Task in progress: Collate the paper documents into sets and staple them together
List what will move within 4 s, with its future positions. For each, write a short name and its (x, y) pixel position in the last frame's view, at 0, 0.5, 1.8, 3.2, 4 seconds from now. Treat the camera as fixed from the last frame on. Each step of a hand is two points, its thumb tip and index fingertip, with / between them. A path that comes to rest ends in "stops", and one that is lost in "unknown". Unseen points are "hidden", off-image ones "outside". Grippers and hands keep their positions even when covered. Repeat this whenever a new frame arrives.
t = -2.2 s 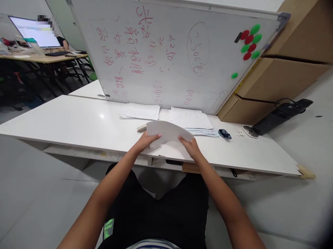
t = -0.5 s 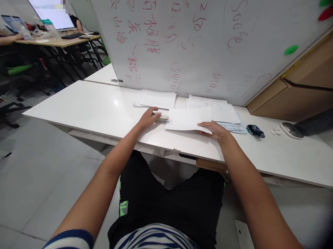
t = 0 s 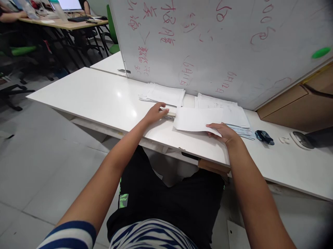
white paper set with blank face: (197, 120) (196, 121) (187, 116) (187, 118) (187, 120)
left hand: (168, 110)/(167, 106) (167, 111)/(163, 99) (167, 109)/(164, 103) (175, 101)/(171, 93) (174, 96)/(173, 93)

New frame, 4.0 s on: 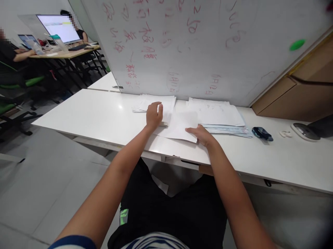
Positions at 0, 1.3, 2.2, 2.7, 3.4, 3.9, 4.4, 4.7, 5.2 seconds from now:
white paper set with blank face: (179, 127) (197, 108) (196, 109) (171, 97) (155, 103) stops
white paper set with printed notes: (214, 113) (214, 113) (214, 113) (214, 113) (214, 113) (214, 110) (216, 107) (207, 109) (205, 108)
left hand: (162, 105)/(162, 103) (174, 107)/(178, 108) (171, 106)/(173, 105) (187, 122)/(186, 108) (190, 122)/(191, 115) (189, 121)/(189, 118) (201, 124)/(197, 112) (200, 124)/(197, 111) (197, 117)/(199, 109)
right hand: (185, 129)/(187, 126) (212, 114)/(211, 119) (215, 115)/(212, 120) (181, 98)/(181, 99) (196, 120)/(205, 113) (204, 118)/(208, 111) (216, 112)/(221, 108) (209, 114)/(218, 107) (202, 116)/(209, 109)

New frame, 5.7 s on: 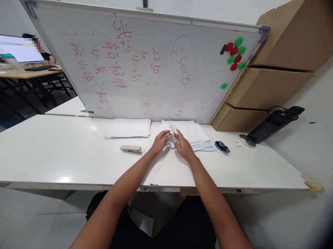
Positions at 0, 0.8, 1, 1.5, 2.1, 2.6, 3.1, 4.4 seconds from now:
white paper set with printed notes: (174, 133) (177, 132) (177, 131) (176, 132) (176, 132) (174, 134) (173, 133) (159, 151)
left hand: (169, 134)/(171, 132) (174, 145)/(173, 137) (176, 148)/(173, 137) (176, 147)/(173, 138) (172, 144)/(174, 145) (169, 138)/(173, 138) unknown
right hand: (175, 141)/(177, 129) (183, 138)/(186, 129) (183, 138)/(186, 129) (183, 138)/(184, 129) (182, 138)/(183, 130) (177, 141)/(174, 133) (182, 142)/(174, 134) (168, 166)/(166, 157)

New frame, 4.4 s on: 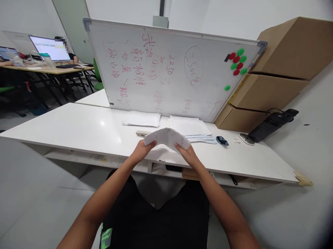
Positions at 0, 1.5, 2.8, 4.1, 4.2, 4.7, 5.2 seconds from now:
white paper set with printed notes: (167, 137) (169, 143) (159, 139) (162, 139) (162, 139) (166, 131) (170, 125)
left hand: (157, 142)/(157, 140) (156, 140)/(157, 141) (148, 129)/(149, 125) (151, 132)/(154, 126) (150, 130)/(153, 125) (149, 127)/(151, 123) (149, 126)/(152, 124)
right hand: (175, 144)/(174, 140) (177, 149)/(178, 147) (163, 143)/(163, 140) (167, 142)/(168, 141) (167, 142)/(168, 140) (174, 134)/(174, 133) (179, 129)/(179, 128)

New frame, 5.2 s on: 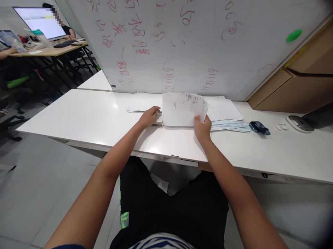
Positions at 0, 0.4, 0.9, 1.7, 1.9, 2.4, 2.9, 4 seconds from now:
white paper set with printed notes: (184, 110) (186, 110) (186, 111) (186, 111) (185, 111) (185, 101) (141, 102) (152, 100)
white paper set with printed table: (221, 109) (221, 109) (221, 109) (221, 109) (221, 109) (221, 109) (221, 109) (227, 103)
left hand: (156, 113)/(160, 109) (157, 113)/(161, 111) (157, 114)/(162, 113) (157, 114)/(162, 113) (157, 114)/(162, 113) (157, 115)/(162, 116) (157, 114)/(161, 114) (192, 121)/(196, 116)
right hand: (197, 115)/(195, 114) (199, 115)/(197, 115) (199, 116)/(197, 114) (199, 116)/(197, 115) (199, 116)/(197, 114) (196, 109)/(198, 107) (157, 104)/(161, 99) (203, 115)/(201, 114)

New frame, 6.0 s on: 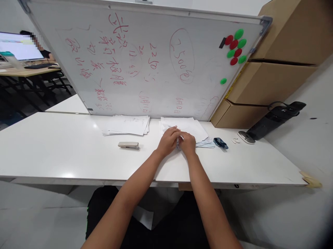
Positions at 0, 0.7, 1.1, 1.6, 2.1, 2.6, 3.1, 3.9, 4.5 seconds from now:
white paper set with printed table: (176, 130) (188, 123) (184, 124) (173, 131) (169, 129) (153, 133) (138, 146) (139, 152) (141, 155)
left hand: (176, 136)/(182, 135) (174, 138)/(171, 130) (173, 136)/(173, 138) (170, 135)/(175, 133) (165, 122)/(173, 123) (143, 142)/(139, 136) (126, 156)/(123, 151) (127, 163)/(125, 156) (118, 161)/(126, 157)
right hand: (181, 137)/(177, 132) (189, 137)/(191, 124) (186, 137)/(188, 124) (179, 140)/(175, 129) (177, 138)/(171, 129) (164, 141)/(163, 127) (170, 134)/(161, 131) (162, 145)/(159, 141) (164, 145)/(160, 140)

